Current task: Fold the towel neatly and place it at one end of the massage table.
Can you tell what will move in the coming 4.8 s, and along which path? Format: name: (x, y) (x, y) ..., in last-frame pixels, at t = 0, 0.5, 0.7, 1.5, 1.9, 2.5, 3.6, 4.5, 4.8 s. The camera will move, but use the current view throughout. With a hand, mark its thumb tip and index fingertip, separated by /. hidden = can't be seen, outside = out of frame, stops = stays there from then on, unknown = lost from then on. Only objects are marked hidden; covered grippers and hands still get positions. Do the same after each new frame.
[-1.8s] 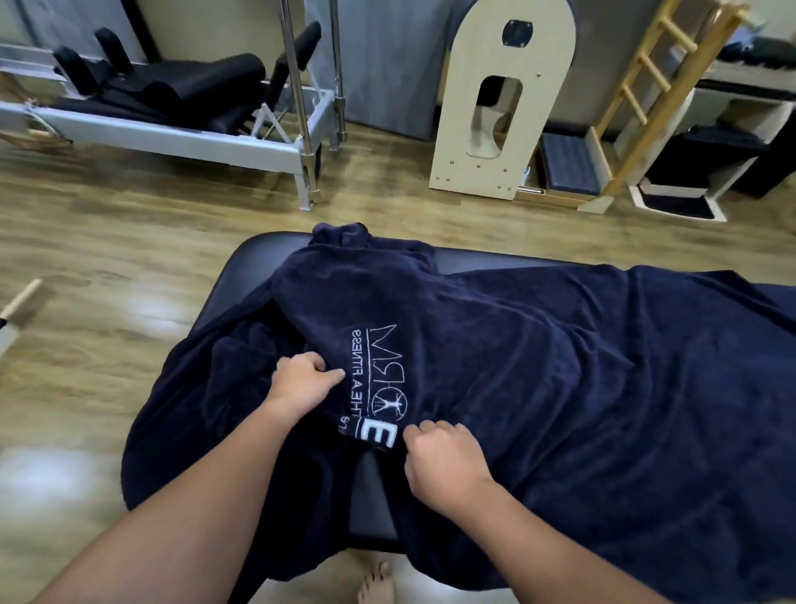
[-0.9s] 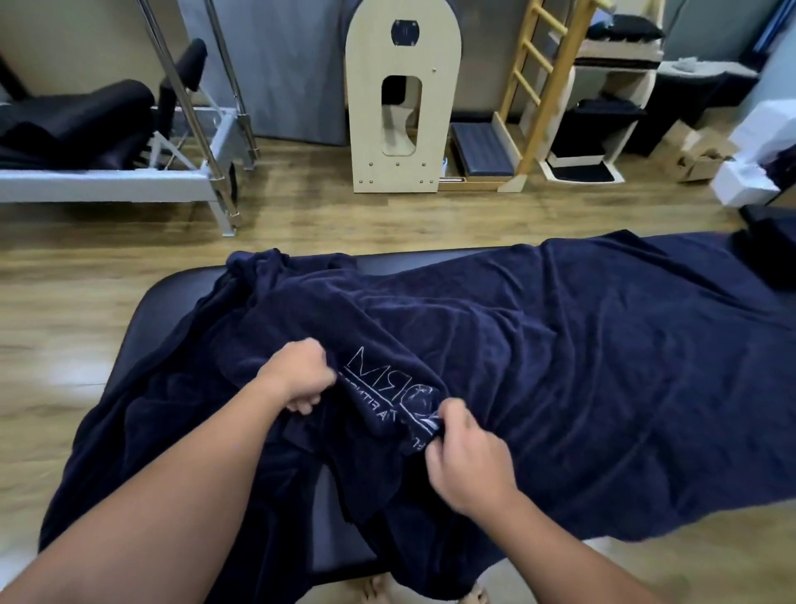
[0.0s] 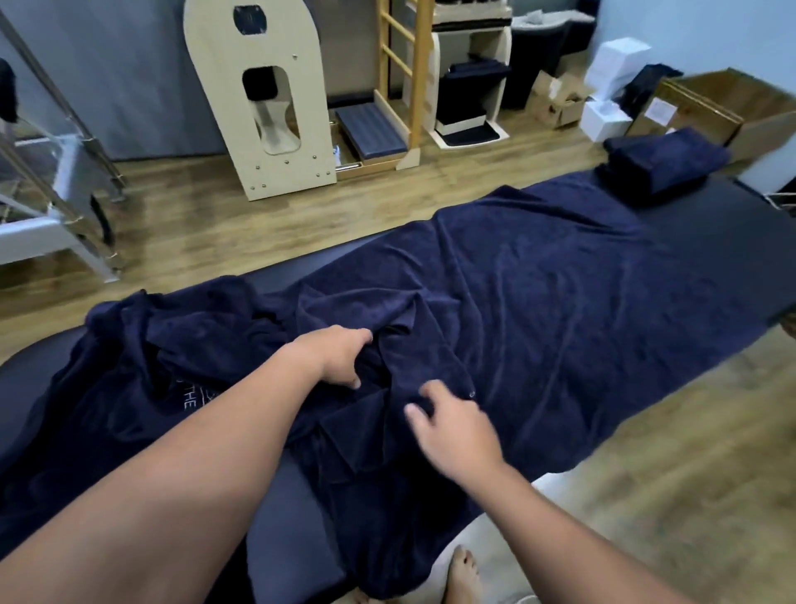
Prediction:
navy towel with white logo: (510, 330) (514, 322) (509, 321) (530, 323) (583, 307) (612, 274) (603, 257) (560, 261) (559, 251)
left hand: (356, 384)/(371, 337) (341, 339)/(346, 339) (359, 287)/(357, 280) (453, 295)/(445, 277) (561, 265)/(524, 189) (631, 230)/(614, 171) (677, 278)/(689, 250) (501, 232)/(489, 227) (511, 221)/(499, 217)
right hand: (409, 407)/(418, 386) (468, 453)/(461, 446) (570, 436)/(561, 425) (582, 393)/(585, 392) (682, 357)/(669, 343) (728, 315)/(742, 309) (712, 299)/(698, 286) (583, 200)/(574, 191) (581, 190)/(573, 190)

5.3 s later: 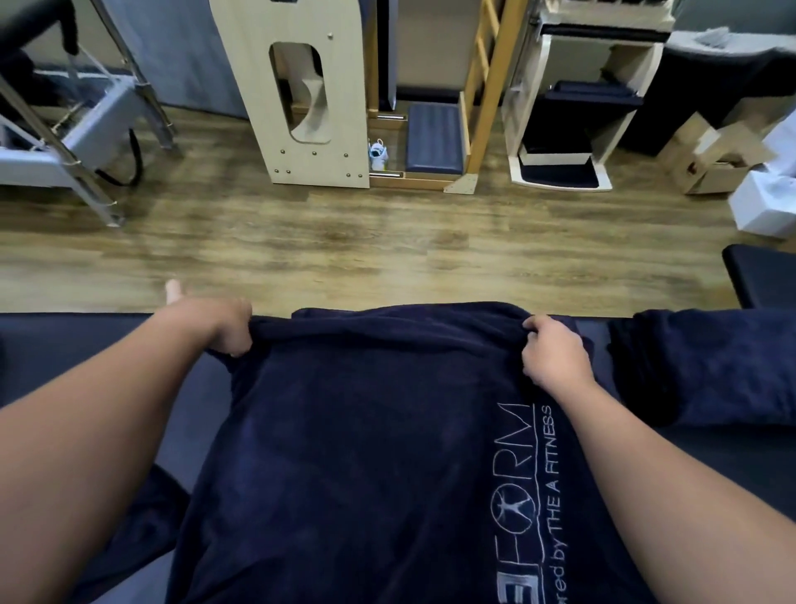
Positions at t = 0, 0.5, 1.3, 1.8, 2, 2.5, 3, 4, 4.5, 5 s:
navy towel with white logo: (392, 461) (377, 455) (408, 452) (389, 457) (378, 457) (365, 457) (371, 479) (401, 601) outside outside
left hand: (233, 344)/(233, 333) (246, 319)/(237, 313) (355, 412)/(355, 331) (252, 329)/(251, 305) (202, 327)/(194, 322) (201, 315)/(188, 320) (222, 356)/(215, 344) outside outside outside
right hand: (534, 337)/(523, 326) (544, 341)/(531, 325) (490, 349)/(491, 322) (382, 393)/(378, 338) (378, 393)/(375, 341) (374, 399)/(374, 341) (305, 453)/(334, 407) outside outside outside

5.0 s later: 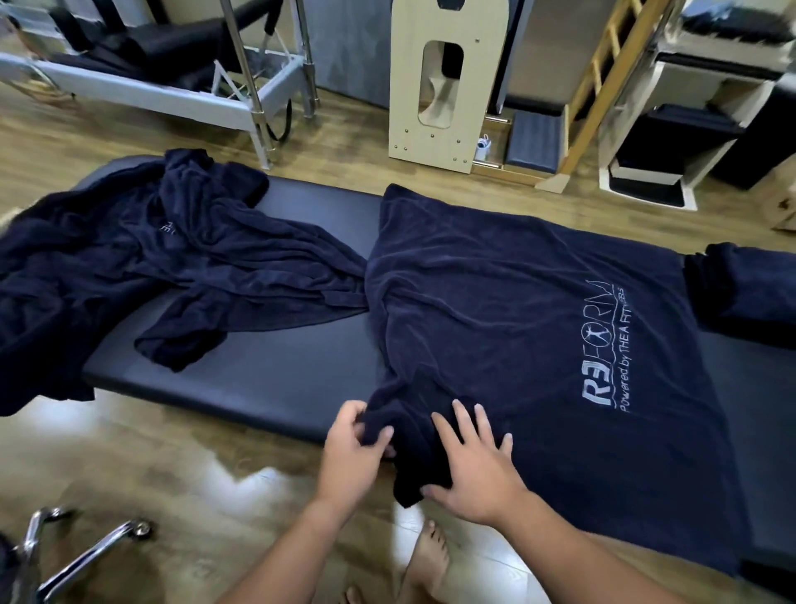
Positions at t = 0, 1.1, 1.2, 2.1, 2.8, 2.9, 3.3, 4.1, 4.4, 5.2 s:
navy towel with white logo: (541, 355) (496, 372) (495, 373) (503, 365) (503, 368) (503, 371) (510, 363) (536, 313) (533, 307) (522, 292)
left hand: (389, 433)/(380, 422) (243, 464)/(251, 462) (239, 477)/(253, 469) (333, 452)/(349, 440) (361, 486)/(366, 452) (333, 492)/(355, 459) (330, 464)/(348, 458) (400, 365)/(416, 322) (373, 334)/(386, 311) (391, 230)/(398, 230)
right hand: (424, 482)/(437, 412) (459, 467)/(470, 440) (451, 486)/(464, 448) (560, 542)/(555, 523) (587, 549)/(583, 526) (592, 542)/(590, 509) (596, 524)/(606, 521) (562, 419)/(590, 385) (617, 380)/(630, 380) (688, 327)/(678, 314)

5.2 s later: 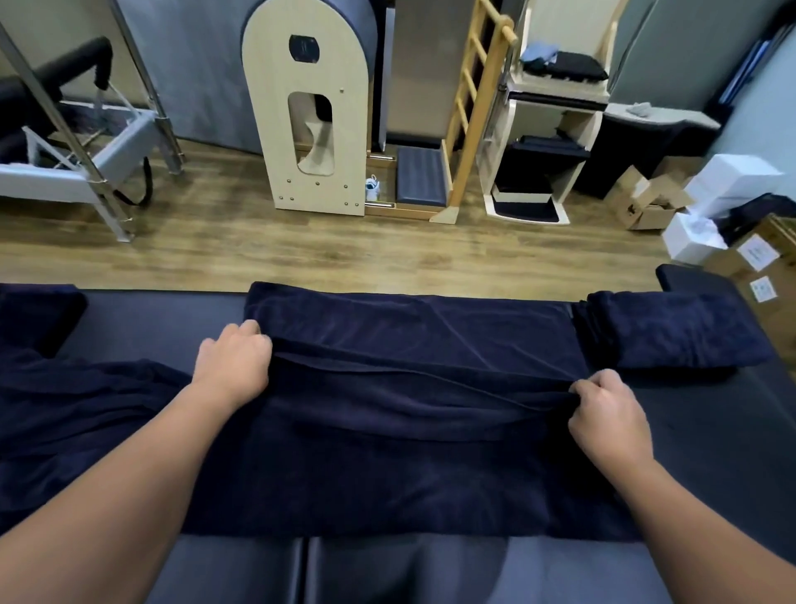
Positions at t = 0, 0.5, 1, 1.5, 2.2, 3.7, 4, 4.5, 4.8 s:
navy towel with white logo: (417, 411) (431, 377) (421, 380) (395, 374) (340, 373) (397, 397) (403, 394) (400, 384) (421, 383)
left hand: (245, 363)/(256, 359) (322, 325)/(315, 284) (351, 377)/(323, 336) (258, 397)/(213, 392) (246, 409)/(222, 416) (393, 410)/(392, 337) (394, 412)/(390, 332) (483, 397)/(481, 324) (485, 401)/(493, 322)
right hand: (591, 417)/(579, 399) (527, 330)/(532, 302) (460, 377)/(465, 351) (338, 310)/(343, 307) (265, 299)/(279, 296) (457, 318)/(456, 316) (449, 302)/(447, 297) (536, 319)/(545, 311) (541, 312)/(539, 311)

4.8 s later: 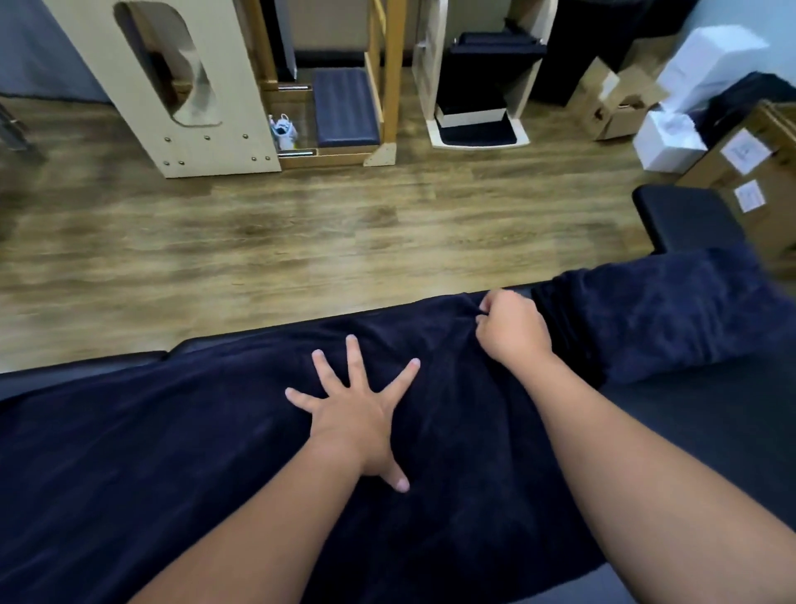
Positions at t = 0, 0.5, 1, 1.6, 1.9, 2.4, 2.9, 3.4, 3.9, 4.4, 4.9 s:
navy towel with white logo: (311, 473) (355, 449) (420, 467) (254, 514) (120, 567) (63, 596) (63, 579) (80, 582) (85, 584) outside outside
left hand: (410, 485)/(413, 354) (477, 388)/(496, 344) (514, 351)/(525, 359) (312, 370)/(334, 374) (55, 443)/(99, 425) (15, 506)/outside outside (14, 579)/(6, 503) outside outside outside
right hand: (486, 316)/(484, 312) (505, 424)/(540, 406) (533, 479)/(556, 434) (338, 577)/(325, 465) outside/(21, 567) outside outside/(47, 540) outside outside outside outside

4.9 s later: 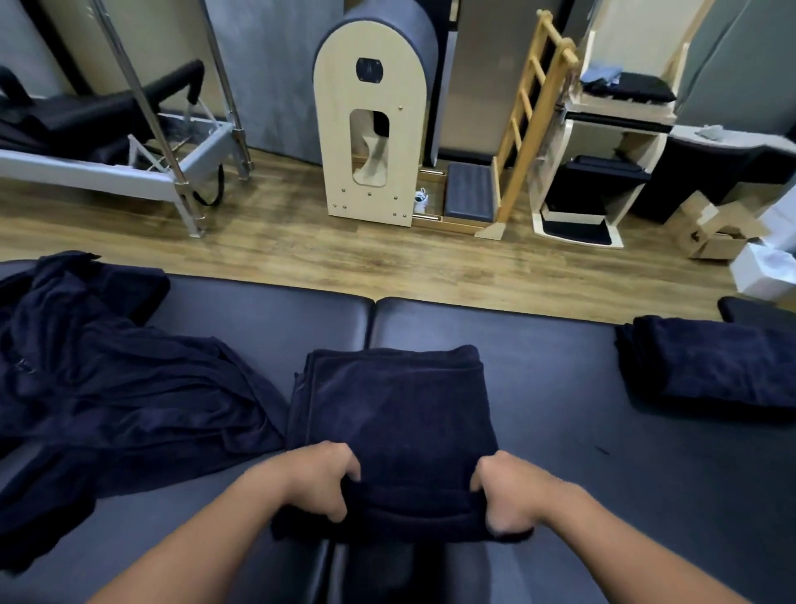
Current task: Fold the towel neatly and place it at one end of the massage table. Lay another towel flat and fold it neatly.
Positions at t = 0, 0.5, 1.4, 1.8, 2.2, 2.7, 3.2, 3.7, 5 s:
navy towel with white logo: (398, 442) (410, 419) (375, 399) (380, 399) (392, 401) (504, 421) (758, 472) outside (788, 587)
left hand: (334, 514)/(352, 496) (385, 442)/(378, 405) (333, 381)/(326, 376) (368, 426)/(342, 380) (347, 458)/(340, 382) (455, 437)/(421, 391) (655, 475)/(613, 422) (751, 475)/(708, 417) outside
right hand: (508, 513)/(505, 504) (450, 389)/(462, 388) (451, 371)/(446, 370) (441, 412)/(453, 394) (429, 415)/(455, 377) (510, 441)/(535, 401) (721, 489)/(753, 469) (791, 459)/outside outside

